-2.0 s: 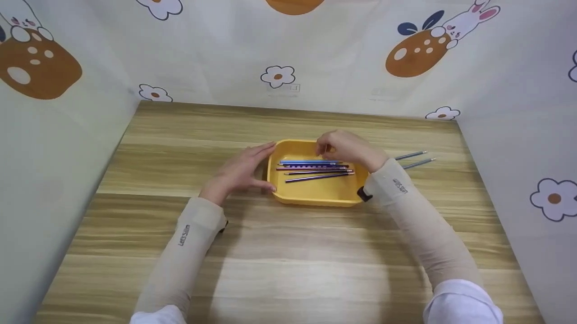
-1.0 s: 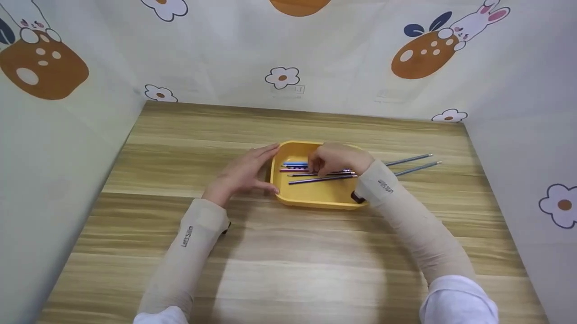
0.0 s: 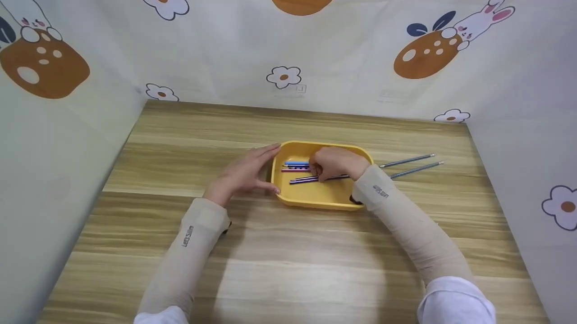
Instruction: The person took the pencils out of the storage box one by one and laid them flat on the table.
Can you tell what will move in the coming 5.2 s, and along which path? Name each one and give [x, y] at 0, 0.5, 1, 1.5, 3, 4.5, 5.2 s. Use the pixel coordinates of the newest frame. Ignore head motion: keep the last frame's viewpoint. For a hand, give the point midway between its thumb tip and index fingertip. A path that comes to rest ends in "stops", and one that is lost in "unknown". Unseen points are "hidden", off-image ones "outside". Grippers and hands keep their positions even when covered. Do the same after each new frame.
dark striped sharpened pencil: [325, 177] [325, 176] [325, 176] [327, 171] [346, 159] [403, 170] [417, 179]
right hand: [316, 179] [316, 179] [316, 178] [315, 173] [335, 162] [390, 174] [407, 184]

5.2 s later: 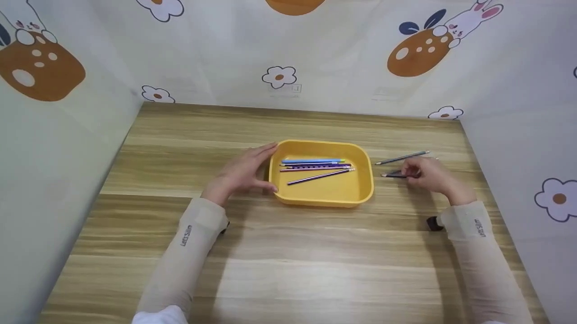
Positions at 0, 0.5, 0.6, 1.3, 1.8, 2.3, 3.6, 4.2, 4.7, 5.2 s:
right hand: [403, 181] [407, 185] [407, 184] [405, 180] [405, 181] [403, 177] [361, 165] [343, 158] [327, 164] [325, 174]

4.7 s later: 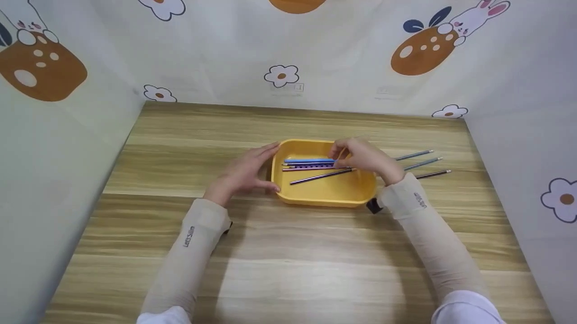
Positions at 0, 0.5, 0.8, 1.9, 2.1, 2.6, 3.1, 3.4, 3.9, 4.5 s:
dark blue-purple striped pencil: [323, 176] [323, 176] [323, 176] [324, 177] [323, 176] [323, 171] [325, 164] [329, 162] [343, 153] [359, 148]
right hand: [329, 164] [328, 174] [328, 175] [331, 176] [331, 176] [331, 172] [335, 168] [337, 167] [348, 160] [363, 154]

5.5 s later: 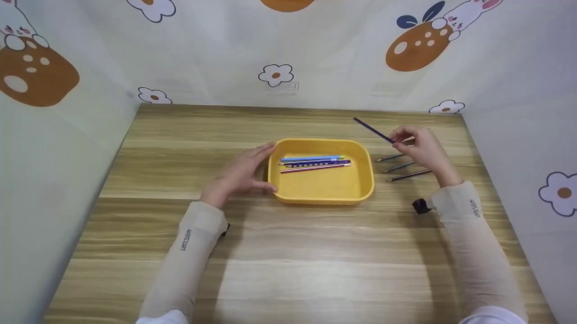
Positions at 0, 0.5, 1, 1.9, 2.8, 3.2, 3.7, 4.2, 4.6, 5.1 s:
dark blue-purple striped pencil: [385, 138] [395, 135] [399, 139] [395, 147] stops
right hand: [387, 144] [401, 143] [407, 143] [396, 147] [389, 139] [370, 141] [341, 154] [319, 154] [312, 150] [311, 166]

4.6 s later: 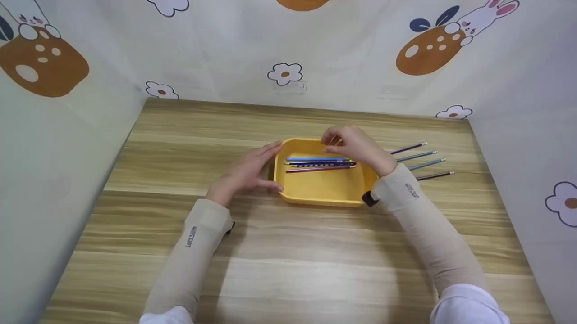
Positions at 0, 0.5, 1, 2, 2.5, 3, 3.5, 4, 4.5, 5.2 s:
red striped pencil: [321, 169] [321, 169] [321, 169] [321, 173] [320, 170] [320, 166] [321, 163] [326, 160] [340, 154] [366, 146]
right hand: [319, 151] [317, 166] [316, 173] [314, 176] [312, 174] [312, 169] [313, 165] [319, 163] [335, 158] [359, 148]

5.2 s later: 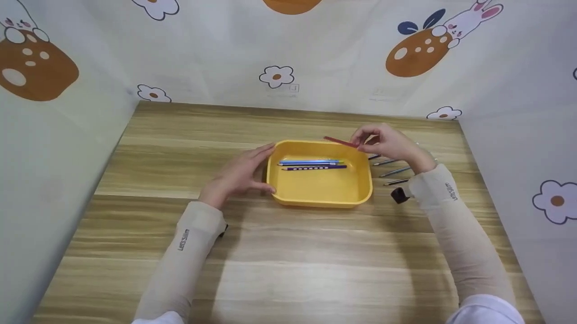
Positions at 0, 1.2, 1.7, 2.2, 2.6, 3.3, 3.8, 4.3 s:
red striped pencil: [357, 147] [389, 137] [383, 140] stops
right hand: [350, 150] [383, 140] [379, 143] [377, 145] [377, 144] [377, 143] [373, 138] [362, 137]

